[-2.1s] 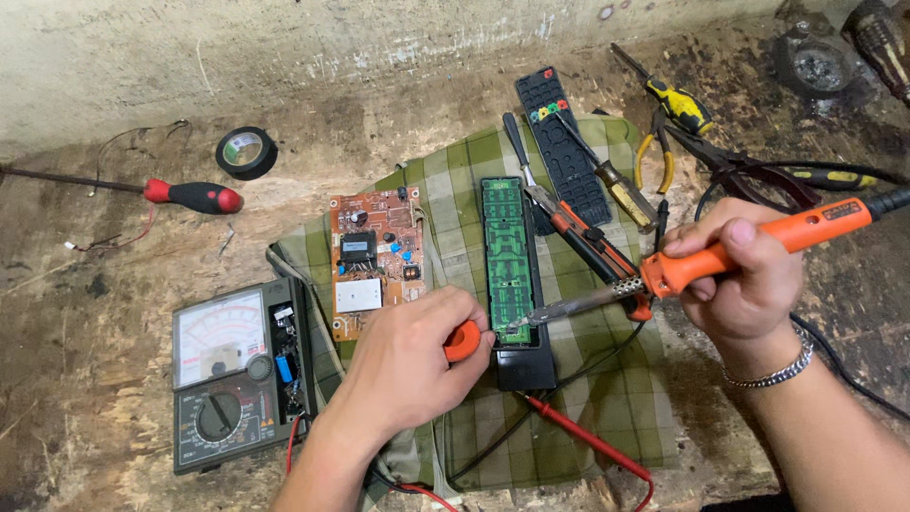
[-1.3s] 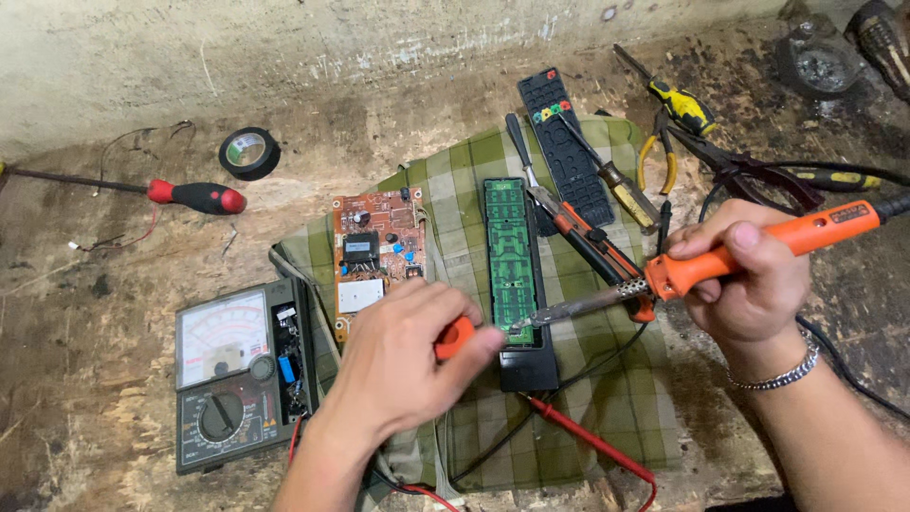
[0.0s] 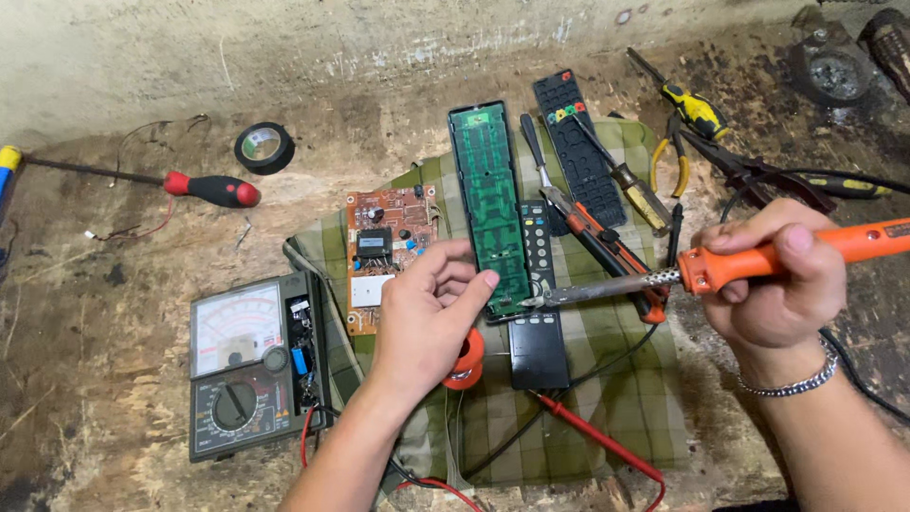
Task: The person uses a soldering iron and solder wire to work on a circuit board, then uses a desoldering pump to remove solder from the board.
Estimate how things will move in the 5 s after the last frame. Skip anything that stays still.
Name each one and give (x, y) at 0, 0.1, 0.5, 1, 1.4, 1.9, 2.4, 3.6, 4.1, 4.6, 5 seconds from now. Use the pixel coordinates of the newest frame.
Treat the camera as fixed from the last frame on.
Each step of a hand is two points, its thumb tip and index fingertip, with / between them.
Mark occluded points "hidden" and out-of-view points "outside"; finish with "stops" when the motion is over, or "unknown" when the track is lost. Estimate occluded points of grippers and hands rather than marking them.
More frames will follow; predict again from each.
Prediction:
orange soldering iron: (715, 267) (713, 267) (702, 271) (697, 274) (702, 273) (697, 271) stops
right hand: (786, 238)/(728, 253) (782, 238)/(726, 253) (763, 244)/(716, 256) (758, 252)/(708, 257) (762, 246)/(715, 258) (755, 244)/(708, 252) (747, 247)/(703, 251) (750, 243)/(705, 252) (742, 244)/(700, 248) (748, 238)/(707, 246) (749, 237)/(707, 244)

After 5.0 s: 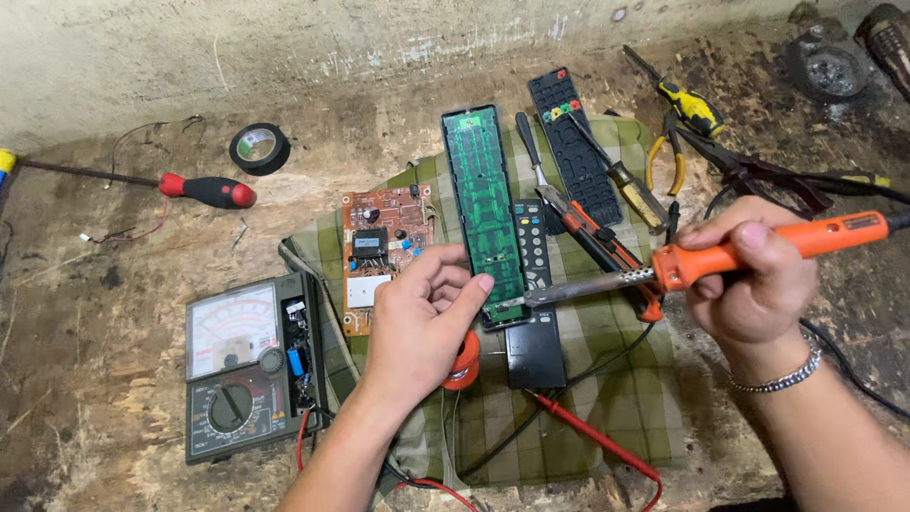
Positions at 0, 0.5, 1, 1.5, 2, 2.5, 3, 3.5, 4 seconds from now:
orange soldering iron: (690, 265) (697, 262) (694, 262) (697, 262) (676, 270) (684, 267) (706, 258) (801, 218) (832, 206)
green circuit board in remote shell: (483, 215) (481, 214) (481, 214) (465, 211) (465, 214) (466, 214) (463, 212) (491, 214) (478, 286)
left hand: (486, 282)/(477, 262) (482, 281)/(473, 261) (484, 281)/(477, 257) (470, 273)/(458, 251) (472, 272)/(459, 257) (473, 273)/(460, 257) (469, 271)/(457, 258) (477, 278)/(471, 250) (426, 288)/(440, 265)
right hand: (742, 234)/(701, 242) (752, 230)/(707, 246) (750, 234)/(707, 242) (753, 233)/(707, 243) (728, 247)/(689, 250) (735, 244)/(697, 244) (764, 235)/(723, 241) (897, 191)/(825, 210) outside/(863, 200)

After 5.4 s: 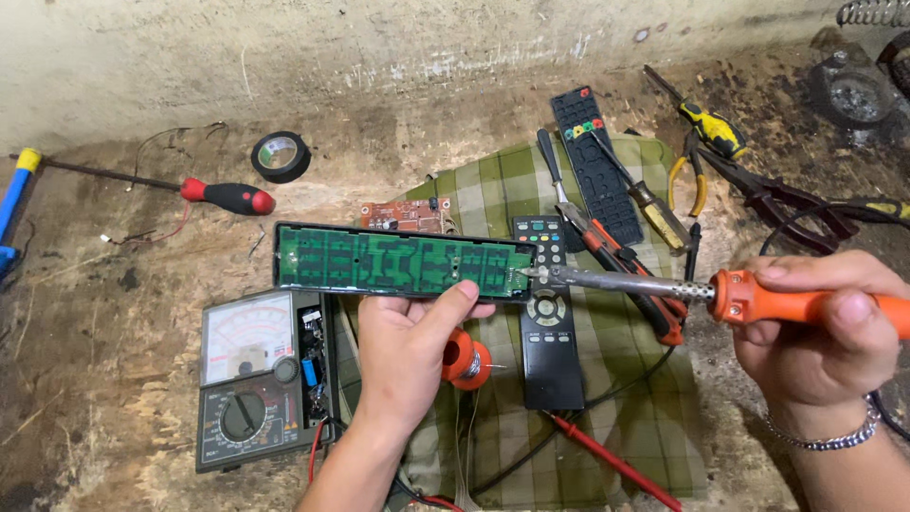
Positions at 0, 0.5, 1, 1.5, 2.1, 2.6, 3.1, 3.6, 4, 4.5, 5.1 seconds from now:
orange soldering iron: (751, 299) (743, 296) (742, 295) (741, 298) (742, 299) (750, 292) (748, 294) (749, 299) (743, 298) (745, 294) (810, 284)
right hand: (833, 306)/(775, 281) (825, 300)/(770, 278) (827, 296)/(764, 281) (828, 295)/(761, 279) (829, 293)/(765, 283) (837, 286)/(774, 277) (836, 290)/(771, 281) (838, 290)/(770, 281) (831, 292)/(765, 282) (831, 290)/(769, 279) outside/(836, 270)

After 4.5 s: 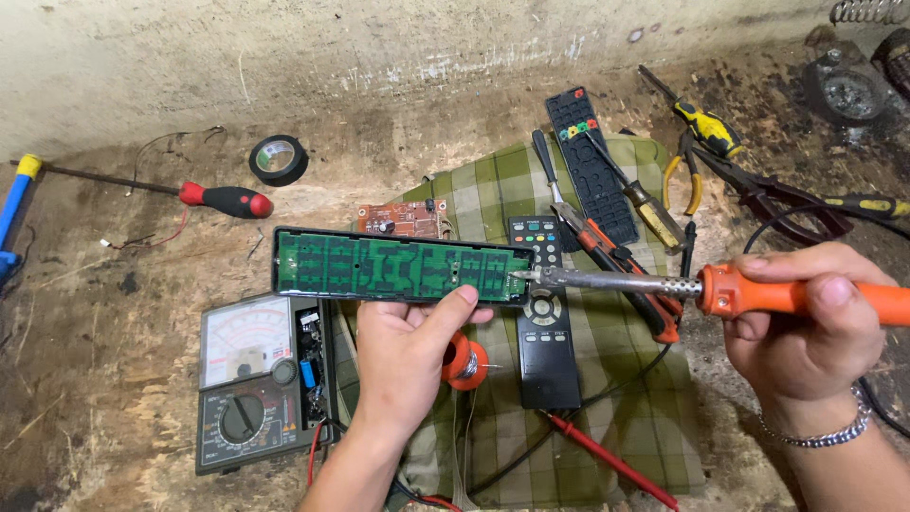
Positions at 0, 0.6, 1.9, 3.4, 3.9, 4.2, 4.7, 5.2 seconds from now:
orange soldering iron: (737, 292) (804, 281) (717, 212) (706, 298) (706, 302) (709, 299) (715, 299) (720, 299)
green circuit board in remote shell: (402, 266) (402, 263) (609, 386) (483, 342) stops
left hand: (470, 292)/(468, 283) (472, 288)/(475, 292) (518, 326)/(557, 288) (476, 309)/(503, 287) stops
right hand: (821, 286)/(761, 276) outside/(827, 267) (657, 274)/(693, 204) (791, 312)/(729, 275) (789, 311)/(728, 277) (794, 310)/(735, 274) (804, 306)/(742, 275) (818, 304)/(747, 275)

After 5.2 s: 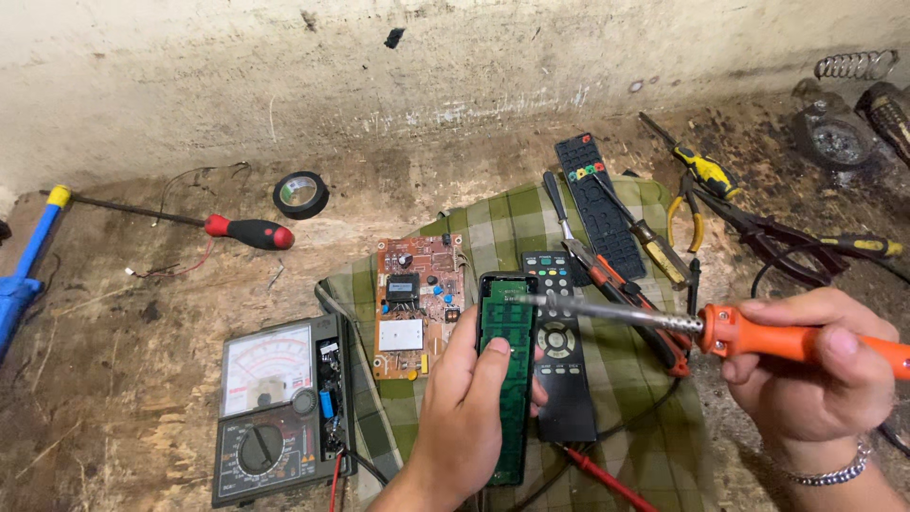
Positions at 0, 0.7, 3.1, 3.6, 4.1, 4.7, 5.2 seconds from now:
orange soldering iron: (737, 334) (733, 333) outside stops
green circuit board in remote shell: (508, 374) (513, 376) (418, 341) (442, 353) (460, 360) (506, 401) (525, 390)
red multimeter probe: (607, 479) (607, 479) (607, 479) (607, 479) (617, 478) (641, 316) (613, 412)
left hand: (501, 343)/(523, 323) (505, 342)/(525, 320) (397, 296)/(423, 288) (431, 303)/(451, 296) (454, 311)/(467, 283) (518, 348)/(516, 308) (517, 347)/(523, 296)

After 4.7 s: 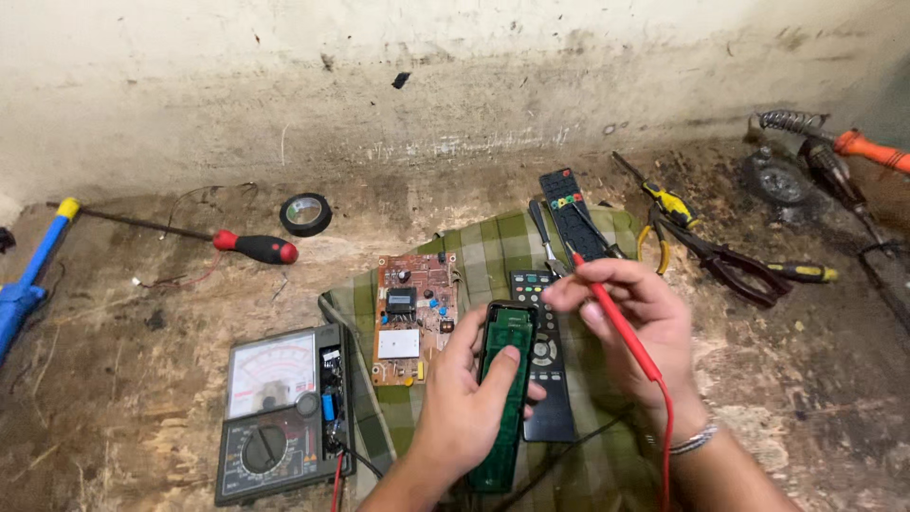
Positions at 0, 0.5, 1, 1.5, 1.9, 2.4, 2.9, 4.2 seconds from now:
green circuit board in remote shell: (503, 394) (521, 380) (523, 386) stops
red multimeter probe: (619, 320) (592, 393) (591, 396) (594, 394) stops
left hand: (514, 347)/(511, 313) (514, 343)/(518, 301) (517, 347)/(519, 304) (521, 346)/(525, 307) (519, 345)/(524, 308) (518, 346)/(524, 315) stops
right hand: (599, 316)/(590, 284) (548, 367)/(548, 359) (542, 359)/(541, 355) (545, 357)/(542, 353) (548, 352)/(546, 348) (544, 355)/(540, 345) (548, 354)/(543, 350) (548, 356)/(544, 352)

